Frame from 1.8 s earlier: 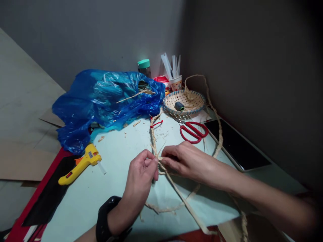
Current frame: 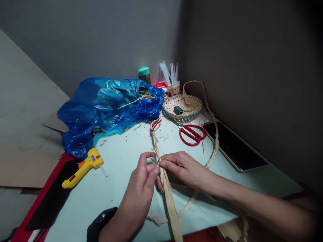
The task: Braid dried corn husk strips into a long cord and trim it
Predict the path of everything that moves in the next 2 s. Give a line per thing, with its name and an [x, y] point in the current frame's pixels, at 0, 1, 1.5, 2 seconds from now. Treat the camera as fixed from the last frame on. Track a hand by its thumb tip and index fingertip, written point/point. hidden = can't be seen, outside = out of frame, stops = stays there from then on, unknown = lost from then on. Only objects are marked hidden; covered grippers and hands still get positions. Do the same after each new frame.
left hand: [160, 166]/[158, 157] [159, 157]/[159, 150] [164, 164]/[162, 164] [163, 166]/[162, 175]
right hand: [161, 162]/[169, 176] [162, 158]/[173, 172] [159, 166]/[160, 175] [177, 174]/[169, 176]

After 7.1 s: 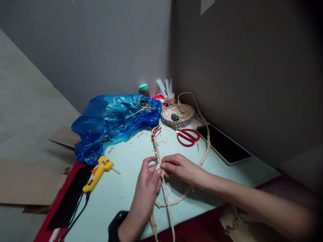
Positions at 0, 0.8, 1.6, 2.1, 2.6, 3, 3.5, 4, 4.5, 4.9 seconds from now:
left hand: [162, 166]/[159, 160] [170, 182]/[171, 174] [167, 167]/[166, 174] [165, 171]/[163, 179] [161, 170]/[162, 177] [159, 174]/[162, 185] [161, 185]/[168, 177] [161, 169]/[165, 171] [166, 171]/[165, 168] [168, 175]/[166, 180]
right hand: [161, 165]/[167, 177] [162, 165]/[163, 172] [180, 172]/[175, 174] [171, 195]/[160, 184] [159, 169]/[161, 177] [162, 169]/[172, 180] [162, 167]/[170, 179] [161, 167]/[167, 180] [167, 176]/[164, 182] [182, 190]/[171, 186]

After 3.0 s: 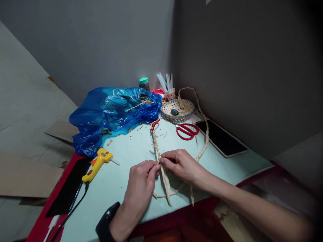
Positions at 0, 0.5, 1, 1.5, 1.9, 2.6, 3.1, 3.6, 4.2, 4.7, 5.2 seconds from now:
left hand: [159, 164]/[161, 174] [160, 174]/[166, 168] [161, 159]/[164, 161] [165, 161]/[164, 159] [167, 165]/[165, 170] [165, 167]/[161, 166] [158, 169]/[157, 169] [170, 180]/[173, 191] [168, 162]/[167, 169] [168, 165]/[169, 177] [166, 166]/[170, 172]
right hand: [161, 160]/[171, 170] [161, 158]/[169, 169] [161, 157]/[167, 169] [166, 166]/[163, 172] [180, 180]/[169, 176] [160, 164]/[161, 171] [164, 165]/[170, 176] [164, 162]/[163, 175] [165, 166]/[163, 171] [183, 188]/[172, 184] [167, 166]/[168, 168]

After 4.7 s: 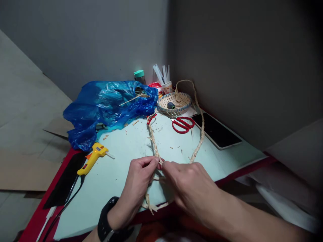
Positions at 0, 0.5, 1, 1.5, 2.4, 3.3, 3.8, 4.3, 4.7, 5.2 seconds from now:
left hand: [161, 157]/[162, 169] [158, 158]/[162, 164] [158, 162]/[163, 169] [160, 174]/[164, 167] [160, 160]/[161, 162] [155, 161]/[158, 163] [152, 166]/[153, 165] [165, 187]/[170, 180] [159, 162]/[161, 160] [162, 164]/[159, 170]
right hand: [175, 179]/[165, 175] [158, 158]/[160, 160] [157, 158]/[161, 172] [158, 160]/[164, 173] [161, 164]/[159, 173] [158, 160]/[157, 164] [156, 162]/[163, 175] [155, 164]/[150, 176] [158, 165]/[156, 181] [172, 175]/[168, 174]

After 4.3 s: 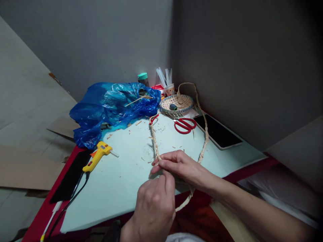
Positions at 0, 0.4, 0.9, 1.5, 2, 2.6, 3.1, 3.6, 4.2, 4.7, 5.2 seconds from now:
left hand: [168, 182]/[173, 176] [163, 159]/[165, 158] [165, 161]/[162, 168] [162, 162]/[161, 164] [164, 165]/[160, 165] [161, 177]/[165, 179] [158, 162]/[159, 162] [165, 161]/[166, 169] [163, 165]/[167, 168] [163, 165]/[160, 157] [161, 177]/[162, 184]
right hand: [159, 160]/[154, 172] [162, 161]/[160, 176] [174, 172]/[171, 171] [160, 196]/[161, 180] [160, 164]/[164, 177] [161, 165]/[166, 180] [166, 162]/[168, 182] [170, 171]/[165, 179] [160, 197]/[165, 192] [158, 164]/[153, 161] [163, 166]/[166, 175]

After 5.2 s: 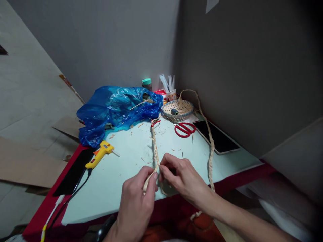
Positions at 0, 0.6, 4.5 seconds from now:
short corn husk braid with red tie: [156, 155] [156, 152] [144, 136]
long braided corn husk cord: [210, 168] [210, 168] [104, 87]
left hand: [159, 176]/[160, 182] [163, 170]/[162, 168] unknown
right hand: [161, 166]/[164, 175] [161, 163]/[162, 167] outside

